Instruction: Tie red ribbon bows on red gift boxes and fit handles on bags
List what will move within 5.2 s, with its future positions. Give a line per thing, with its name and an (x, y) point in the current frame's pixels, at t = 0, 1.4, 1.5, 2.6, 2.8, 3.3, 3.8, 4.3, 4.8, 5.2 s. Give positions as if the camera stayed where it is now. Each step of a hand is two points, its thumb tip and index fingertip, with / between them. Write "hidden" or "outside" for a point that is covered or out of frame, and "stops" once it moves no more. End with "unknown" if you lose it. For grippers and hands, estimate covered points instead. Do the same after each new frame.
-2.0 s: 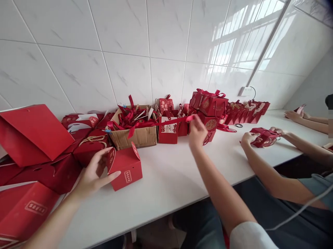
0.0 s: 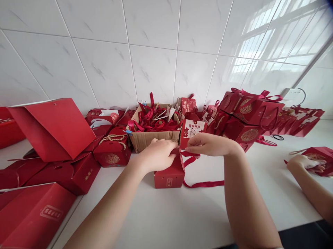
small red gift box with rounded flaps: (170, 173) (170, 173) (170, 173) (170, 171) (169, 171) (168, 172) (168, 173) (169, 171) (164, 165) (163, 167)
red satin ribbon: (185, 169) (186, 178) (186, 179) (186, 162) (207, 143) (189, 169) (188, 171) (189, 171) (169, 152) (167, 150)
left hand: (176, 153)/(177, 157) (174, 154)/(177, 154) (176, 153)/(175, 158) (165, 167)/(152, 169) (160, 162)/(151, 168) (159, 157)/(152, 166) (156, 157)/(151, 166) (158, 150)/(155, 156) (152, 127)/(151, 133) (127, 108)/(128, 111)
right hand: (185, 151)/(199, 155) (185, 153)/(199, 152) (183, 151)/(197, 151) (216, 113)/(218, 115) (281, 87)/(269, 106) (164, 149)/(174, 154) (163, 151)/(170, 159) (162, 150)/(164, 158) (173, 141)/(175, 145) (190, 166)/(191, 161)

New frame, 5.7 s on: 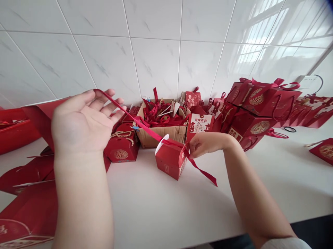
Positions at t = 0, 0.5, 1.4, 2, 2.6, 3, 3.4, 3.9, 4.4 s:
small red gift box with rounded flaps: (171, 159) (170, 161) (166, 163) (167, 163) (165, 164) (165, 164) (162, 182) (164, 183) (168, 185)
red satin ribbon: (160, 138) (158, 148) (161, 149) (163, 148) (163, 149) (164, 149) (164, 163) (165, 164) (167, 163)
left hand: (96, 95)/(99, 95) (82, 93)/(85, 94) (108, 89)/(108, 91) (118, 96)/(119, 93) (122, 103)/(116, 89) (133, 104)/(128, 88) (139, 98)/(128, 97) (144, 99)/(127, 98) (145, 98)/(131, 109)
right hand: (192, 158)/(197, 158) (194, 145)/(197, 147) (190, 114)/(196, 107) (186, 124)/(188, 123) (198, 110)/(196, 110) (203, 107)/(201, 109) (200, 106)/(198, 110) (203, 106)/(203, 107) (203, 107)/(205, 115)

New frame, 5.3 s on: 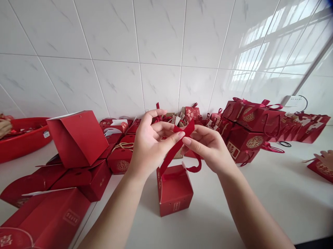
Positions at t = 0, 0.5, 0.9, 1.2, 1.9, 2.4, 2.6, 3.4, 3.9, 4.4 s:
red satin ribbon: (174, 174) (174, 174) (173, 176) (172, 177) (172, 177) (172, 176) (172, 176) (171, 158) (173, 169) (174, 177)
left hand: (185, 131)/(168, 113) (187, 140)/(182, 125) (186, 134)/(187, 132) (185, 135)/(181, 136) (180, 135)/(177, 136) (181, 131)/(181, 130) (184, 143)/(183, 138) (178, 155)/(179, 163) (133, 188)/(124, 167) (115, 215)/(114, 208)
right hand: (184, 139)/(182, 140) (190, 132)/(187, 134) (188, 134)/(187, 136) (188, 131)/(188, 127) (181, 139)/(181, 125) (182, 138)/(180, 128) (187, 133)/(184, 137) (180, 148)/(176, 150) (212, 163)/(212, 169) (226, 189)/(226, 195)

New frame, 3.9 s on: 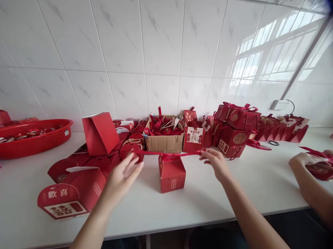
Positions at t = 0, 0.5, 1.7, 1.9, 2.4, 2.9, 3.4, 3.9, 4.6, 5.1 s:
small red gift box with rounded flaps: (172, 173) (172, 175) (177, 182) (177, 183) (178, 185) (179, 185) (179, 186) (179, 186) (181, 189) (180, 188)
red satin ribbon: (171, 155) (172, 164) (177, 172) (177, 173) (178, 176) (180, 177) (181, 178) (182, 180) (181, 173) (180, 172)
left hand: (143, 164)/(135, 153) (128, 188)/(127, 184) (174, 177)/(164, 167) (175, 178)/(173, 172) (177, 180)/(175, 176) (177, 180)/(178, 177) (176, 179)/(174, 179) (176, 179)/(174, 179) (184, 169)/(181, 164) (173, 166)/(170, 168)
right hand: (200, 152)/(201, 157) (213, 175)/(214, 180) (182, 167)/(194, 176) (182, 166)/(195, 174) (185, 167)/(197, 177) (190, 174)/(196, 184) (195, 173)/(197, 188) (197, 188)/(198, 191) (184, 176)/(182, 172) (181, 173)/(182, 174)

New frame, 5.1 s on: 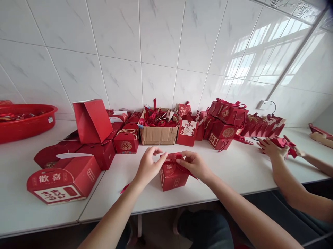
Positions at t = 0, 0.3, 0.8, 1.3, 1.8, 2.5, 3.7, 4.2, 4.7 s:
red satin ribbon: (174, 159) (174, 161) (174, 156) (174, 155) (172, 155) (173, 157) (176, 161) (175, 165) (179, 164)
left hand: (168, 153)/(164, 155) (167, 161)/(161, 173) (180, 144)/(178, 154) (174, 156)/(172, 156) (171, 159)/(169, 159) (169, 158)/(172, 160) (171, 160)/(171, 163) stops
right hand: (175, 159)/(175, 161) (175, 161)/(175, 163) (172, 162)/(172, 166) (173, 157)/(177, 168) (175, 158)/(176, 156) (177, 160)/(174, 161) (179, 165)/(174, 162) (179, 161)/(175, 144) (183, 158)/(173, 149)

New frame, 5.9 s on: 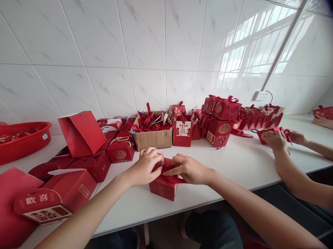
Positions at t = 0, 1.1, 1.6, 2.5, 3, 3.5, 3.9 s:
small red gift box with rounded flaps: (164, 181) (164, 181) (165, 182) (164, 184) (165, 183) (166, 189) (166, 185)
red satin ribbon: (168, 169) (165, 168) (162, 169) (163, 171) (158, 170) (163, 169) (161, 167)
left hand: (161, 167)/(161, 169) (166, 162)/(160, 169) (171, 167)/(159, 171) (161, 170)/(158, 170) (165, 165)/(156, 170) (170, 169)/(161, 175) (168, 171)/(155, 172)
right hand: (173, 174)/(163, 176) (175, 163)/(168, 157) (174, 160)/(170, 158) (172, 170)/(175, 172) (169, 169)/(178, 172) (170, 157)/(176, 166) (163, 166)/(176, 171)

